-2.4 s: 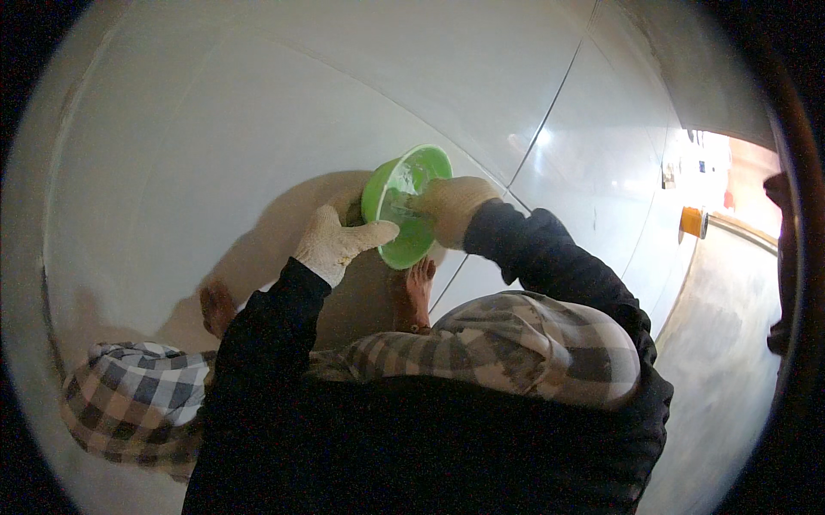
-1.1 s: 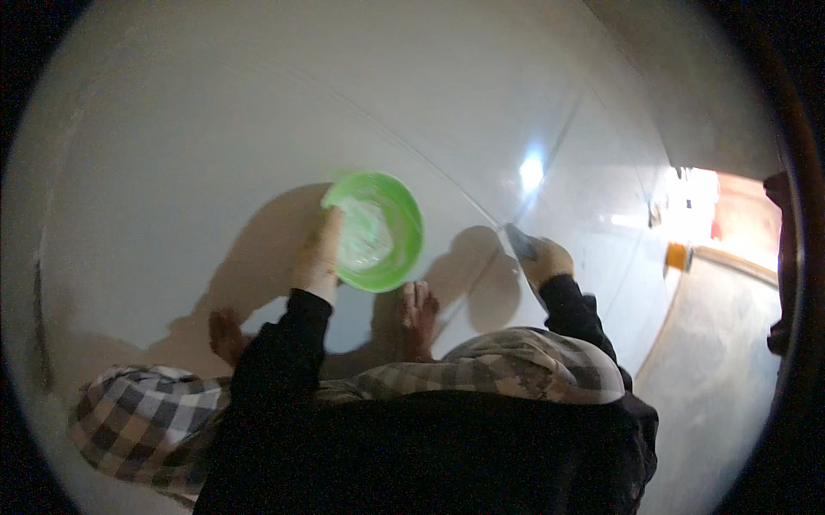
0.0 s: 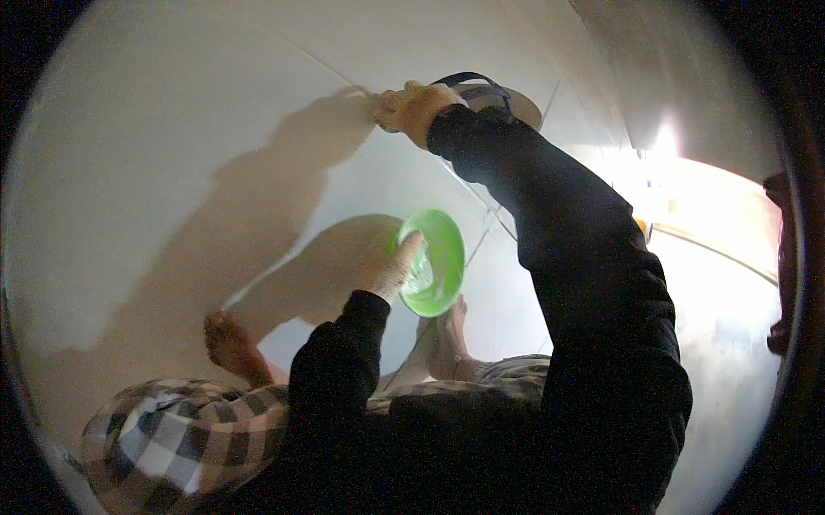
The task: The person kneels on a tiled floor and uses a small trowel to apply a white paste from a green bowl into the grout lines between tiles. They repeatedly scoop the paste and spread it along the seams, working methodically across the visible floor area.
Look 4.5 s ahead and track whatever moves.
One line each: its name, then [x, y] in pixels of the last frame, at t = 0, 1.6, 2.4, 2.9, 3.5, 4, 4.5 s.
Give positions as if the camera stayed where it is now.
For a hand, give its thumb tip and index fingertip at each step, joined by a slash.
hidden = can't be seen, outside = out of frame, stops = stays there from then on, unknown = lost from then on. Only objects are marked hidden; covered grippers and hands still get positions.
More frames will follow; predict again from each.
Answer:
green plastic bowl: [431, 261] [309, 121] [298, 120] stops
blue flip-flop sandal: [474, 103] [489, 149] [481, 72] [549, 188] [527, 157] [532, 233] [448, 210]
left hand: [413, 237]/[412, 241] [253, 171]/[246, 164] [318, 236]/[267, 214] [320, 233]/[269, 211] [315, 229]/[265, 208] [310, 227]/[261, 207] [236, 206]/[213, 201]
right hand: [412, 122]/[386, 111] [479, 148]/[462, 119] [422, 77]/[408, 72] [499, 185]/[499, 179] [464, 161]/[460, 159] [527, 226]/[510, 207] [448, 214]/[419, 203]

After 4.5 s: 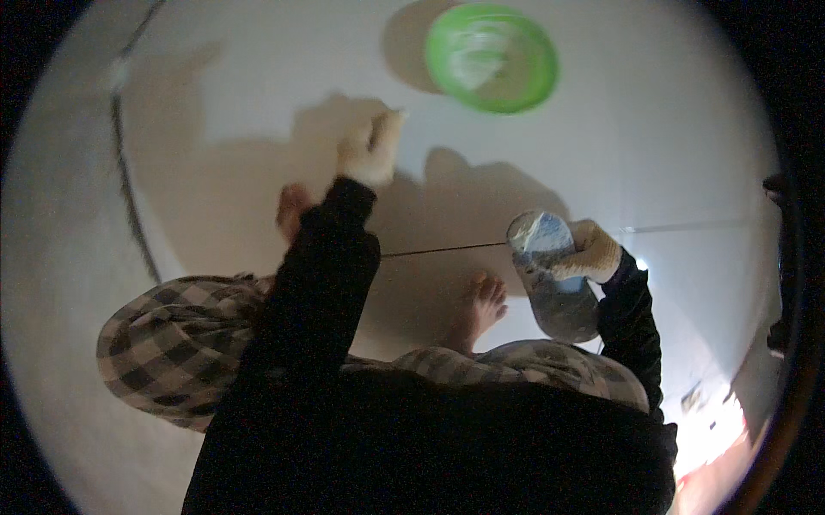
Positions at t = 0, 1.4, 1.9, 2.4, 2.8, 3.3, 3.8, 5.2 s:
green plastic bowl: [491, 58] [491, 58] [464, 25] [146, 275] [189, 269] [162, 296] [172, 286] [171, 290]
blue flip-flop sandal: [552, 277] [417, 277] [430, 269] [419, 294] [284, 282] [294, 227] [262, 218] [307, 213]
left hand: [392, 123]/[378, 106] [420, 60]/[417, 78] [399, 46]/[405, 39] [141, 210]/[155, 187] [209, 221]/[212, 207] [196, 239]/[203, 217] [207, 218]/[204, 203] [194, 224]/[210, 205]
right hand: [548, 280]/[536, 249] [436, 291]/[416, 286] [436, 271]/[416, 247] [423, 262]/[386, 226] [243, 271]/[281, 229] [280, 223]/[282, 203] [281, 217]/[239, 207] [288, 204]/[295, 184]

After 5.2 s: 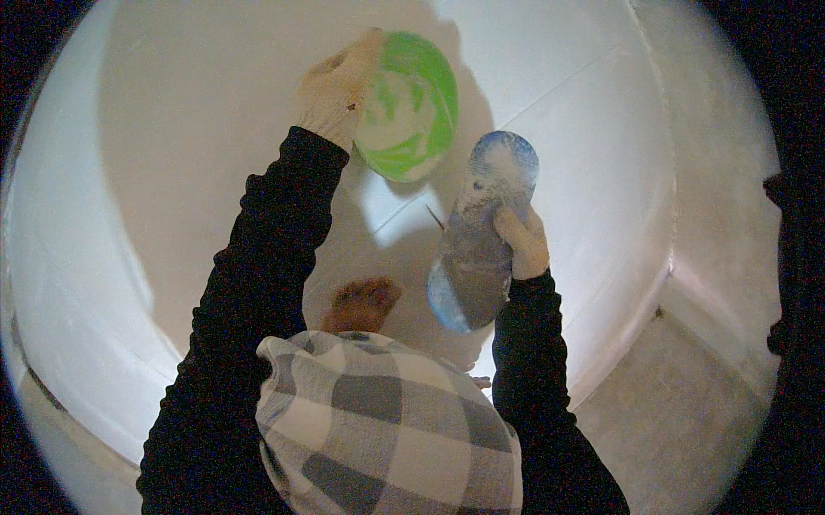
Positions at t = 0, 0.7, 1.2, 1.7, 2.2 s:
green plastic bowl: [405, 107] [428, 127] [419, 122] [442, 117] [422, 106]
blue flip-flop sandal: [482, 232] [532, 236] [514, 196] [522, 225] [540, 204]
left hand: [372, 41]/[381, 50] [431, 74]/[417, 61] [408, 59]/[403, 60] [458, 57]/[439, 53] [412, 63]/[413, 39]
right hand: [497, 217]/[488, 194] [525, 223]/[530, 193] [526, 212]/[520, 174] [511, 202]/[508, 194] [520, 181]/[527, 170]

